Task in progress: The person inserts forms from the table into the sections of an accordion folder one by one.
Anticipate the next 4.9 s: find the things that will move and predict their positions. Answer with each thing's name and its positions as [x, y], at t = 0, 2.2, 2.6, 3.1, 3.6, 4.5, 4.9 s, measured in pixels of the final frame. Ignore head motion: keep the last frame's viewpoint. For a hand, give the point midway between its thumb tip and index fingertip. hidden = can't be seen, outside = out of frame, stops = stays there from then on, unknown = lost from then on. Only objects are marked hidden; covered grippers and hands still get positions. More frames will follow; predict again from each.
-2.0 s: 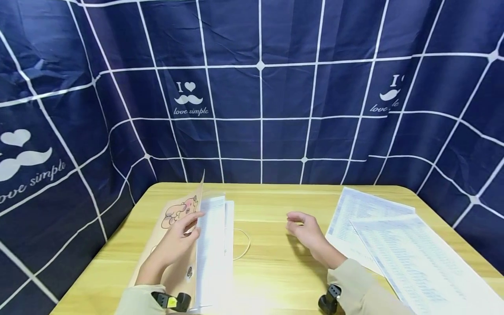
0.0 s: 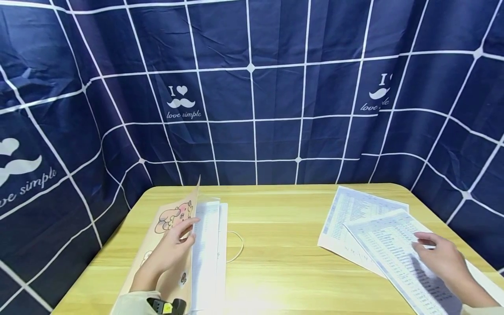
printed white paper form: [412, 260] hidden [367, 256] [351, 252] [336, 246] [310, 239] [299, 239]

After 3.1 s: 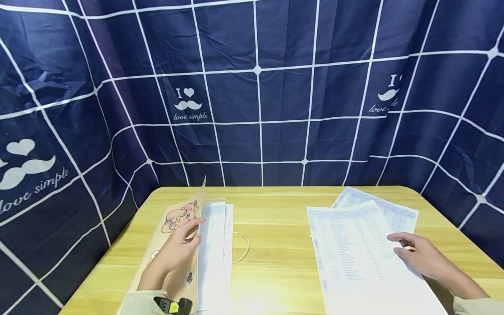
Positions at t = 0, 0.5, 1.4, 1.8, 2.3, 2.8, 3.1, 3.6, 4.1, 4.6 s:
printed white paper form: [358, 256] [344, 250] [318, 242] [308, 242] [298, 243] [287, 244] [279, 244] [272, 246] [265, 245] [257, 244]
right hand: [401, 244] [385, 236] [356, 228] [344, 226] [334, 224] [322, 223] [315, 223] [308, 223] [300, 222] [294, 222]

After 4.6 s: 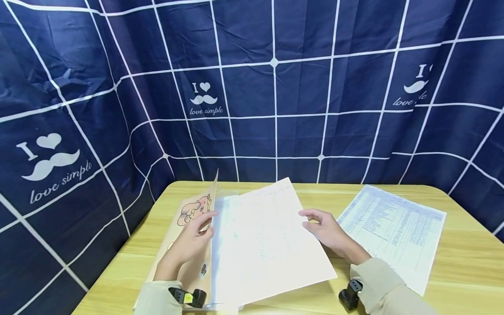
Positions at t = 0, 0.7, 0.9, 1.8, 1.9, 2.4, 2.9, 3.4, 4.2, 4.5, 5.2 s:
printed white paper form: [271, 241] [264, 238] [261, 238] [256, 240] [255, 241] [255, 242] [255, 243] [254, 244] [252, 247] [248, 245] [236, 246]
right hand: [309, 219] [303, 219] [300, 219] [292, 226] [291, 228] [290, 231] [290, 232] [288, 233] [289, 231] [285, 230] [269, 230]

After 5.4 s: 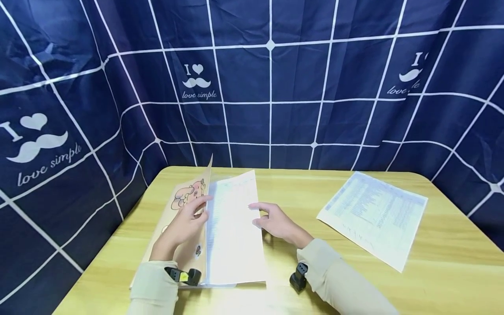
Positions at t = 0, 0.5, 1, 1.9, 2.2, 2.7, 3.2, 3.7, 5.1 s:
printed white paper form: [227, 229] [223, 229] [220, 229] [219, 230] [219, 231] stops
right hand: [257, 214] [250, 215] [244, 215] [238, 216] [236, 217] [231, 218] [228, 219] [226, 219] [317, 207]

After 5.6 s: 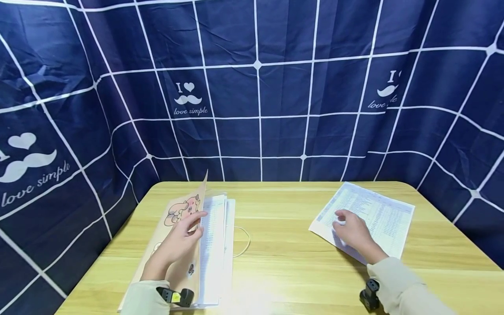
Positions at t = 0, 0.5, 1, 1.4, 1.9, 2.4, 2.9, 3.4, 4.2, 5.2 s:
printed white paper form: [365, 220] [365, 220] [366, 220] [362, 222] [356, 219] [345, 216] [333, 211] [313, 211] [271, 215] [239, 230]
right hand: [345, 219] [377, 225] [405, 234] [404, 236] [398, 231] [384, 218] [372, 214] [352, 210] [309, 212] [275, 223]

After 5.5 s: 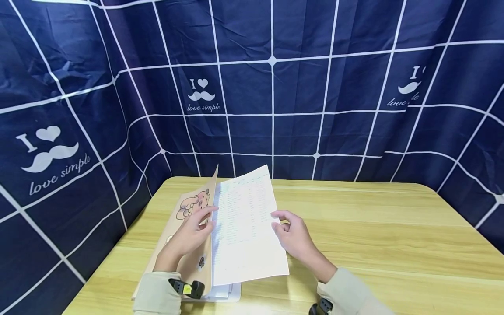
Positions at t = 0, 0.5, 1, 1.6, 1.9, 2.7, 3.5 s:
printed white paper form: [243, 227] [228, 229] [223, 230] [222, 231] [220, 233] [220, 235] [219, 239]
right hand: [278, 222] [260, 225] [248, 228] [244, 229] [238, 229] [232, 230] [227, 231]

